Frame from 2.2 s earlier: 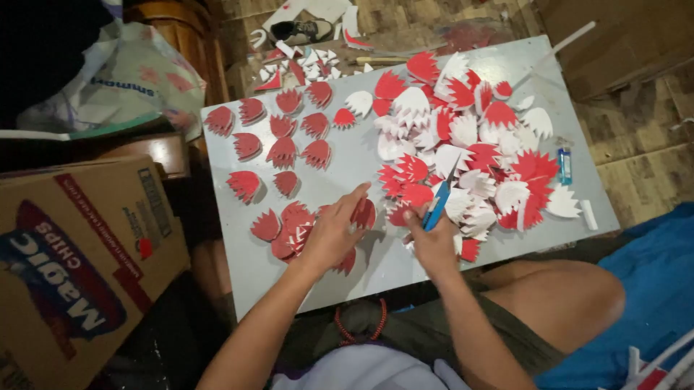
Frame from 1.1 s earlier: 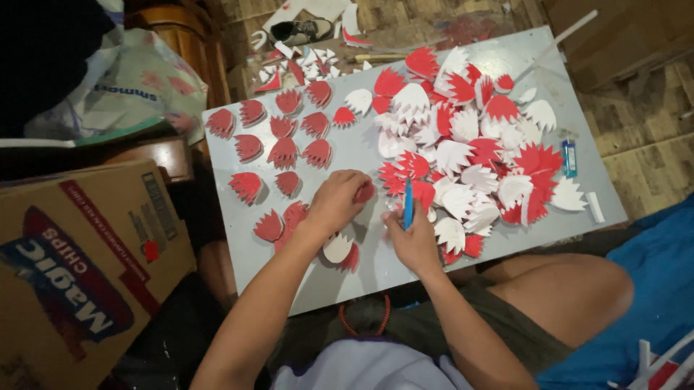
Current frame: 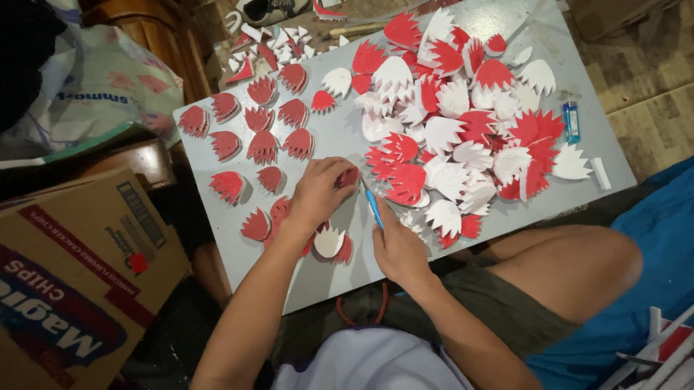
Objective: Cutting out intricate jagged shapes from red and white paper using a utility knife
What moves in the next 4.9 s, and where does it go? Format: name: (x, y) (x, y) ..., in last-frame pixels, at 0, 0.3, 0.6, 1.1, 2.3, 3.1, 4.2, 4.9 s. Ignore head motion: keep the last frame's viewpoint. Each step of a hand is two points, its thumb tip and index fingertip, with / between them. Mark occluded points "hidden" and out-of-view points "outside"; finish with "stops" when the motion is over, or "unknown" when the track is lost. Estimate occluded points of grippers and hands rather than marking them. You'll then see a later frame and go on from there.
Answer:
blue utility knife: (373, 205) (376, 203) (376, 201) (372, 198) (368, 190) (378, 208) (383, 215) (389, 214)
stack of red jagged petals: (347, 177) (346, 177) (347, 177) (348, 178) (349, 178) (349, 178) (333, 126) (335, 122)
small red jagged petal: (323, 102) (323, 102) (323, 102) (323, 102) (323, 102) (323, 102) (323, 102) (350, 89)
left hand: (353, 190)/(353, 168) (352, 188)/(353, 168) (353, 188)/(355, 169) (353, 189)/(355, 171) (354, 189)/(356, 169) (356, 190)/(356, 171) (348, 131)/(334, 117) (342, 89)/(338, 76)
right hand: (378, 229)/(380, 198) (381, 227)/(382, 196) (381, 226)/(382, 194) (380, 224)/(379, 190) (377, 218)/(376, 185) (387, 236)/(387, 203) (391, 237)/(387, 205) (394, 237)/(395, 205)

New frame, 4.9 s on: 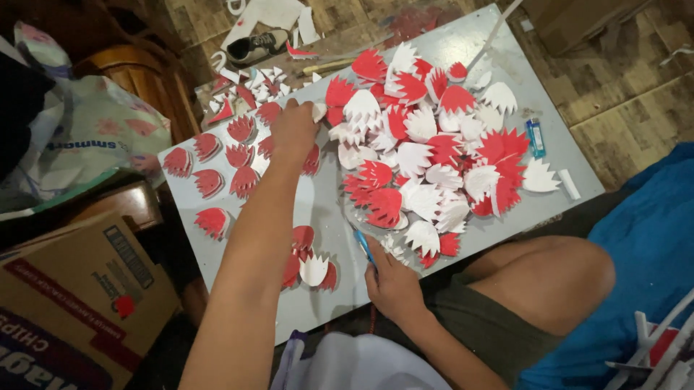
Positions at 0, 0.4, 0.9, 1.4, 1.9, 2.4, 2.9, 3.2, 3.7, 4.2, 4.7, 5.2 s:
blue utility knife: (364, 246) (365, 247) (363, 250) (369, 244) (293, 221) (337, 205) (338, 208) (351, 212) (322, 206) (300, 271) (315, 240) (260, 283)
white jagged petal: (317, 110) (322, 93) (376, 65) hidden hidden hidden hidden hidden hidden hidden hidden hidden
small red jagged petal: (320, 126) (334, 118) hidden hidden hidden hidden hidden hidden hidden hidden hidden hidden
red and white two-sided jagged petal: (313, 270) (313, 270) (313, 270) (313, 270) (313, 270) (313, 270) (313, 270) (313, 270) (313, 270) (301, 272) (306, 258) (309, 256)
red jagged petal: hidden hidden hidden hidden (273, 232) (313, 226) (315, 227) (329, 226) (312, 215) stops
dull red jagged petal: hidden hidden hidden hidden hidden hidden hidden (262, 274) (239, 302) (230, 303) (240, 317) (231, 311)
left hand: (314, 125)/(310, 113) (323, 99)/(327, 100) (379, 80)/(377, 72) (302, 173)/(290, 161) (259, 252)/(251, 229) (295, 253)/(289, 224) (297, 268)/(290, 225) (277, 291)/(267, 251) (256, 319)/(248, 274) (240, 325)/(229, 284) (247, 330)/(243, 301) (242, 324)/(229, 293)
right hand: (372, 269)/(369, 237) (373, 269)/(370, 236) (372, 273)/(370, 240) (365, 258)/(367, 241) (297, 249)/(301, 223) (317, 229)/(335, 210) (316, 230)/(334, 217) (331, 233)/(346, 219) (311, 225)/(322, 211) (295, 299)/(304, 263) (297, 274)/(314, 245) (269, 302)/(270, 276)

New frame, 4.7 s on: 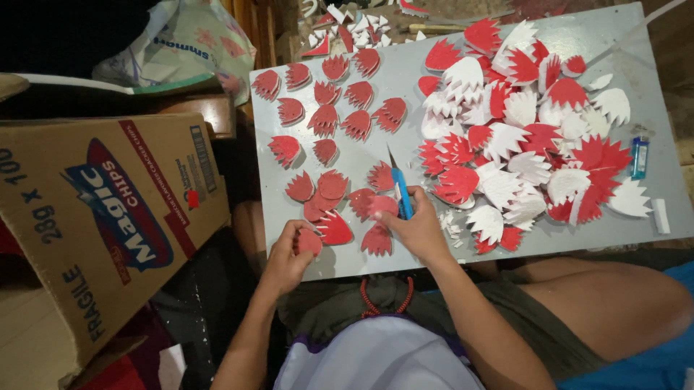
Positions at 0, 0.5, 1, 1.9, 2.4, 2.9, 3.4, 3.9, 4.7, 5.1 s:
blue utility knife: (401, 191) (336, 215) (550, 151) (401, 192) (428, 190) (442, 188) (455, 197) (432, 193) (475, 216) (471, 221)
red and white two-sided jagged petal: (382, 207) (389, 204) (389, 204) (393, 200) (396, 204) (402, 197) (418, 202) (406, 209) (429, 215) (435, 216)
dull red jagged petal: (307, 242) (302, 233) (322, 220) (348, 228) stops
bright red jagged petal: (334, 229) (331, 232) (496, 143) (579, 85) stops
red jagged petal: (332, 185) (332, 185) (332, 185) (348, 172) (349, 173) (373, 194) (379, 191) (336, 187) stops
left hand: (312, 254)/(314, 228) (309, 247)/(303, 217) (327, 234)/(316, 196) (350, 180)/(346, 164) (347, 186)/(343, 160) (374, 208)/(365, 186) (378, 207)/(374, 183) (329, 211)/(324, 183) (391, 234)/(417, 210) (401, 224)/(423, 194)
right hand: (376, 216)/(396, 196) (340, 235)/(347, 213) (519, 157)/(544, 147) (395, 212)/(405, 191) (407, 210)/(422, 197) (411, 205)/(431, 199) (424, 211)/(444, 206) (418, 210)/(430, 195) (444, 220)/(466, 217) (444, 227)/(463, 224)

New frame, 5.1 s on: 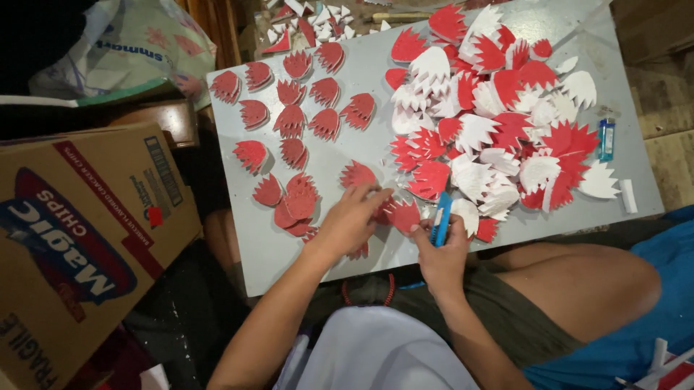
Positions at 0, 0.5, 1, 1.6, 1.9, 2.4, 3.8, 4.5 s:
blue utility knife: (440, 218) (410, 212) (407, 196) (420, 186) (405, 216) (397, 220) (399, 217) (411, 220)
red and white two-sided jagged petal: (403, 216) (377, 208) (380, 214) (388, 193) (382, 192) (385, 192) (392, 191) (392, 190)
left hand: (371, 226)/(390, 193) (365, 215)/(369, 198) (369, 213)/(375, 190) (385, 201)/(378, 189) (378, 199)/(372, 188) (380, 198)/(374, 190) stops
right hand: (414, 226)/(433, 221) (391, 225)/(407, 214) (392, 211)/(401, 200) (396, 194)/(413, 186) (405, 231)/(409, 206) (403, 238)/(398, 208) (412, 242)/(406, 208) (415, 242)/(413, 207)

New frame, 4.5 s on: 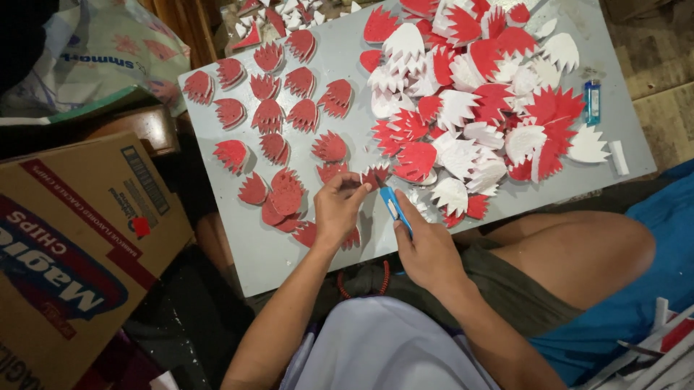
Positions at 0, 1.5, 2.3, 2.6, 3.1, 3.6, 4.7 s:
blue utility knife: (394, 206) (390, 205) (391, 203) (386, 196) (391, 207) (375, 170) (396, 209)
red and white two-sided jagged petal: (375, 177) (378, 179) (380, 179) (380, 178) (378, 175) (372, 200) (365, 179)
left hand: (368, 189)/(358, 179) (372, 191)/(364, 177) (370, 192)/(354, 173) (371, 189)/(353, 175) (370, 188)/(350, 175) (365, 208)/(353, 184) (361, 190)/(356, 178)
right hand: (400, 227)/(396, 192) (403, 231)/(397, 198) (403, 227)/(398, 195) (399, 221)/(394, 190) (404, 232)/(399, 201) (374, 195)/(375, 165) (397, 223)/(398, 189)

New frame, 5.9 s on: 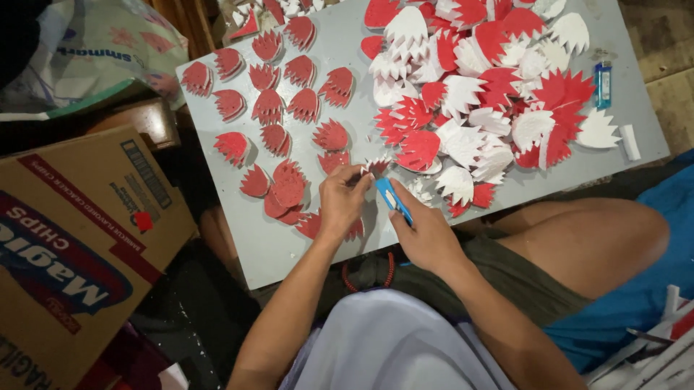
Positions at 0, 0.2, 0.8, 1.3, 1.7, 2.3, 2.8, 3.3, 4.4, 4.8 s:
blue utility knife: (393, 199) (390, 194) (407, 194) (392, 190) (392, 191) (388, 188) (403, 198) (400, 197) (404, 154) (408, 182)
red and white two-sided jagged petal: (375, 167) (377, 167) (373, 166) (377, 166) (378, 168) (377, 166) (373, 167) (375, 166) (382, 187) (368, 173)
left hand: (371, 179)/(368, 169) (370, 180)/(368, 170) (370, 179)/(364, 168) (372, 179)/(367, 170) (372, 178)/(368, 170) (371, 177)/(367, 170) (370, 177)/(366, 171) (370, 177)/(369, 172) (379, 193)/(376, 187) (363, 180)/(364, 173)
right hand: (396, 215)/(392, 184) (393, 211)/(390, 179) (414, 216)/(410, 178) (409, 216)/(397, 182) (409, 219)/(399, 185) (407, 220)/(397, 184) (409, 213)/(404, 182) (406, 213)/(399, 186) (394, 177)/(398, 161) (397, 195)/(407, 184)

